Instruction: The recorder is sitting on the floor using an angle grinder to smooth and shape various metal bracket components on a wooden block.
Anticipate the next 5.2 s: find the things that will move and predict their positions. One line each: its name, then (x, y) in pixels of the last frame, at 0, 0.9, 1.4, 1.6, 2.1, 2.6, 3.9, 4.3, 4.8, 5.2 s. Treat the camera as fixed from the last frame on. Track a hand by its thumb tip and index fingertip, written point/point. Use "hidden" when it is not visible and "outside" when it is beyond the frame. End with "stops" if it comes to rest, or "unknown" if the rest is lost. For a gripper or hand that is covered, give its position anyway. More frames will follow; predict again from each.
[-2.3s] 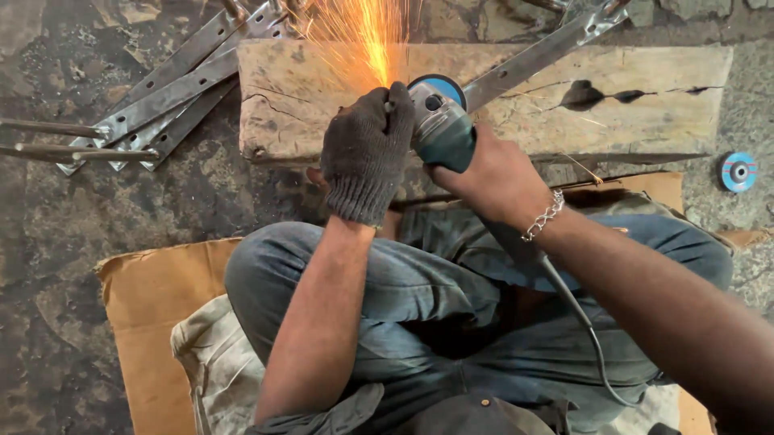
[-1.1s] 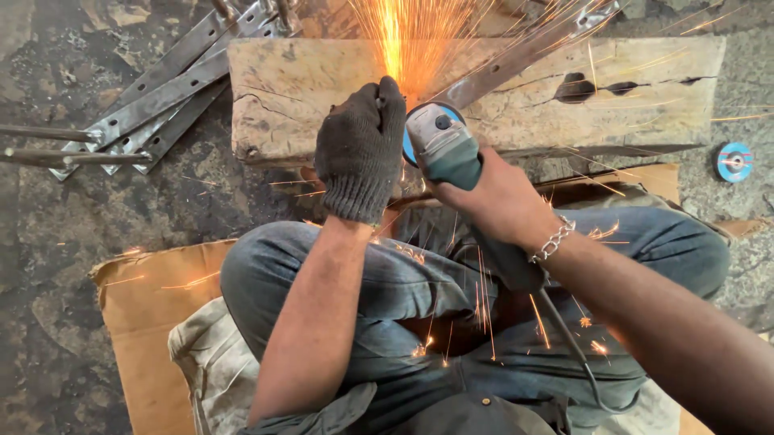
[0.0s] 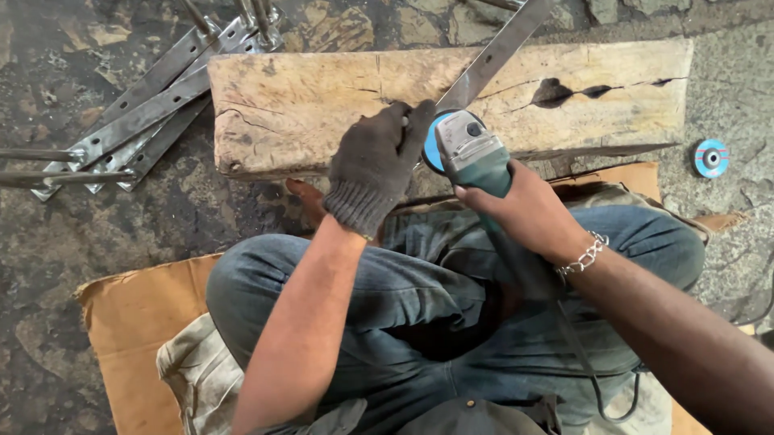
teal angle grinder: (490, 193) (485, 198) (491, 202) (491, 211) (504, 231) (495, 186) (501, 168) (490, 154) (499, 139) (535, 102)
flat steel bracket with two rods: (486, 63) (474, 72) (488, 75) (488, 74) (492, 64) (484, 56) (485, 52) (445, 86) (453, 76) (445, 83)
left hand: (430, 109)/(413, 133) (440, 116)/(422, 132) (442, 115)/(423, 130) (443, 116)/(422, 134) (440, 119)/(423, 132) (439, 119)/(425, 136) (430, 116)/(414, 142) (365, 101)/(360, 137) (365, 105)/(355, 131) (360, 101)/(354, 130)
right hand: (462, 195)/(484, 180) (455, 200)/(487, 178) (461, 211)/(484, 190) (460, 220)/(486, 200) (475, 238)/(501, 214) (461, 191)/(486, 170) (473, 166)/(489, 167) (463, 146)/(477, 150) (467, 138)/(485, 141) (506, 89)/(520, 103)

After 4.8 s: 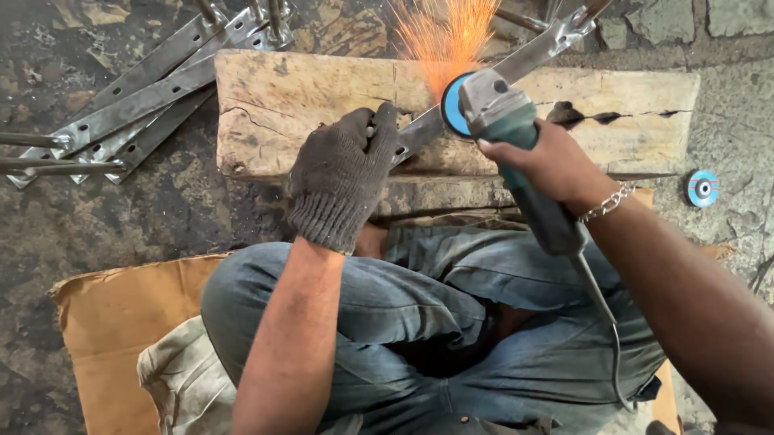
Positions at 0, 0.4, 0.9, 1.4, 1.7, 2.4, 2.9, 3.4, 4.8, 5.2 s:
teal angle grinder: (518, 151) (555, 116) (475, 167) (482, 168) (502, 150) (523, 203) (494, 148) (529, 127) (534, 160) (595, 181)
flat steel bracket with two rods: (484, 87) (474, 93) (478, 86) (475, 85) (478, 86) (410, 88) (394, 92) (391, 91) (413, 91) (427, 89)
left hand: (392, 110)/(377, 135) (386, 105)/(375, 134) (384, 100)/(373, 131) (385, 100)/(374, 132) (388, 103)/(377, 132) (240, 43)/(238, 65) (223, 46)/(266, 75) (223, 46)/(265, 72) (230, 45)/(273, 67) (240, 51)/(271, 81)
right hand: (486, 149)/(502, 152) (528, 102)/(539, 116) (449, 173)/(474, 153) (451, 170)/(477, 157) (472, 151)/(491, 155) (509, 189)/(506, 193) (468, 136)/(481, 149) (507, 108)/(513, 124) (519, 132)/(516, 150) (625, 154)/(576, 162)

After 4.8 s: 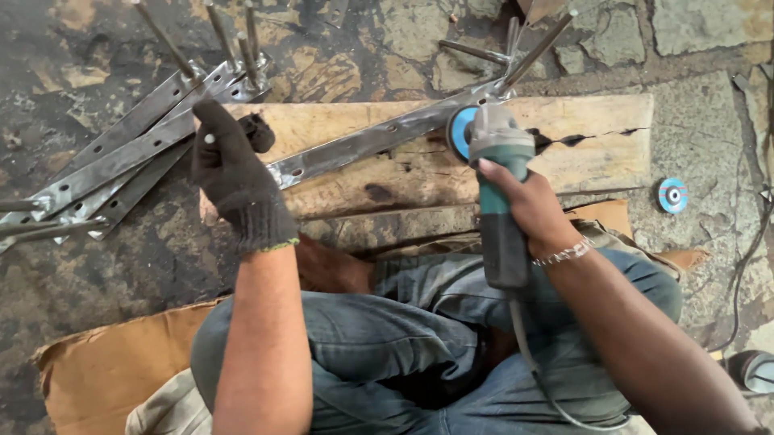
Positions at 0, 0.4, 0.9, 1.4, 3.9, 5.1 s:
teal angle grinder: (502, 191) (560, 207) (619, 196) (616, 183) (578, 190) (484, 220)
flat steel bracket with two rods: (381, 135) (396, 131) (372, 127) (371, 113) (629, 144) (531, 91)
left hand: (202, 108)/(246, 123) (213, 111)/(245, 135) (186, 110)/(217, 132) (192, 102)/(211, 111) outside (524, 125)/(515, 80)
right hand: (484, 166)/(484, 182) (583, 181)/(541, 189) (672, 182)/(595, 162) (671, 187)/(598, 168) (614, 181)/(564, 164) (474, 215)/(468, 211)

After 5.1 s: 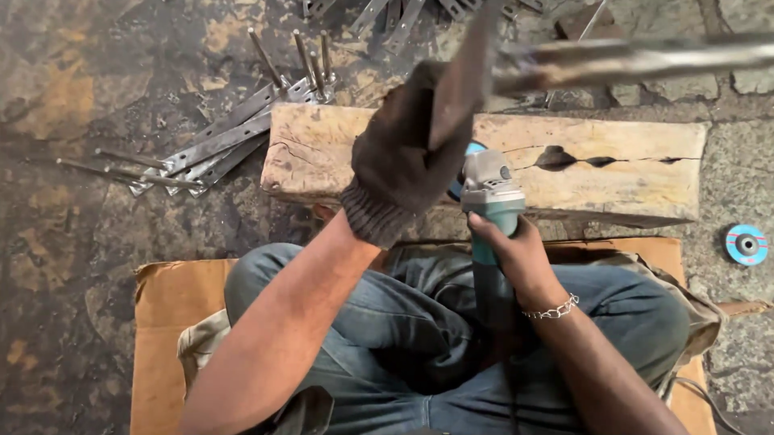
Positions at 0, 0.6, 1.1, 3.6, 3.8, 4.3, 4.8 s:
teal angle grinder: (491, 227) (485, 236) (474, 231) (504, 257) (512, 276) (481, 231) (482, 224)
flat steel bracket with two rods: (466, 85) (483, 89) hidden (496, 122) (508, 167) (451, 156) (421, 151)
left hand: (464, 111)/(452, 76) (504, 95)/(485, 59) unknown
right hand: (478, 218)/(479, 219) (452, 220)/(467, 214) (447, 241)/(481, 222) (464, 223)/(472, 231) (471, 213)/(463, 212) (449, 231)/(471, 220) (457, 239)/(484, 214)

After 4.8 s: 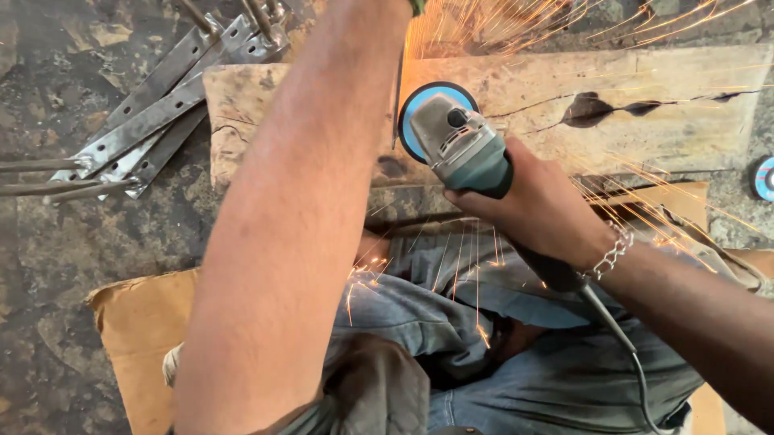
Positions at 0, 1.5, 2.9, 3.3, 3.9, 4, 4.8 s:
teal angle grinder: (486, 175) (482, 175) (550, 174) (620, 206) (683, 193) (679, 197) (633, 186)
flat steel bracket with two rods: (398, 79) hidden hidden (207, 91) (255, 140) (273, 139) (337, 117)
right hand: (456, 201)/(488, 158) (451, 187)/(475, 162) (528, 183)/(540, 161) (656, 198)/(593, 176) (743, 211)/(653, 160) (749, 206)/(653, 155) (690, 192)/(612, 148)

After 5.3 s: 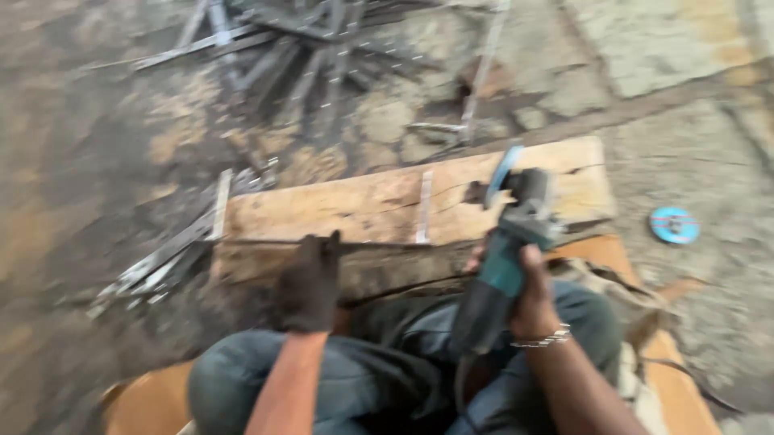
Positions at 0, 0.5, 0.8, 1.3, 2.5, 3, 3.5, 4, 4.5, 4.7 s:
teal angle grinder: (505, 256) (506, 261) (506, 257) (557, 246) (545, 248) (549, 254) (490, 363) (463, 385) (439, 382) (419, 393)
flat steel bracket with two rods: (317, 244) (317, 246) (314, 257) (315, 254) (282, 254) (338, 243) (332, 247) (343, 249) (335, 247) (329, 245)
left hand: (339, 237)/(328, 245) (343, 265)/(341, 226) (352, 264)/(349, 229) (333, 247)/(349, 231) (292, 238)/(290, 227) (345, 228)/(348, 208) (338, 230)/(326, 210) (347, 224)/(335, 209) (340, 225)/(325, 206) (336, 225)/(325, 210)
right hand: (532, 249)/(490, 234) (525, 256)/(485, 238) (528, 252)/(489, 237) (598, 250)/(545, 226) (576, 247)/(531, 224) (577, 256)/(544, 243) (468, 374)/(489, 348) (436, 395)/(455, 372) (420, 432)/(440, 364) outside/(440, 371)

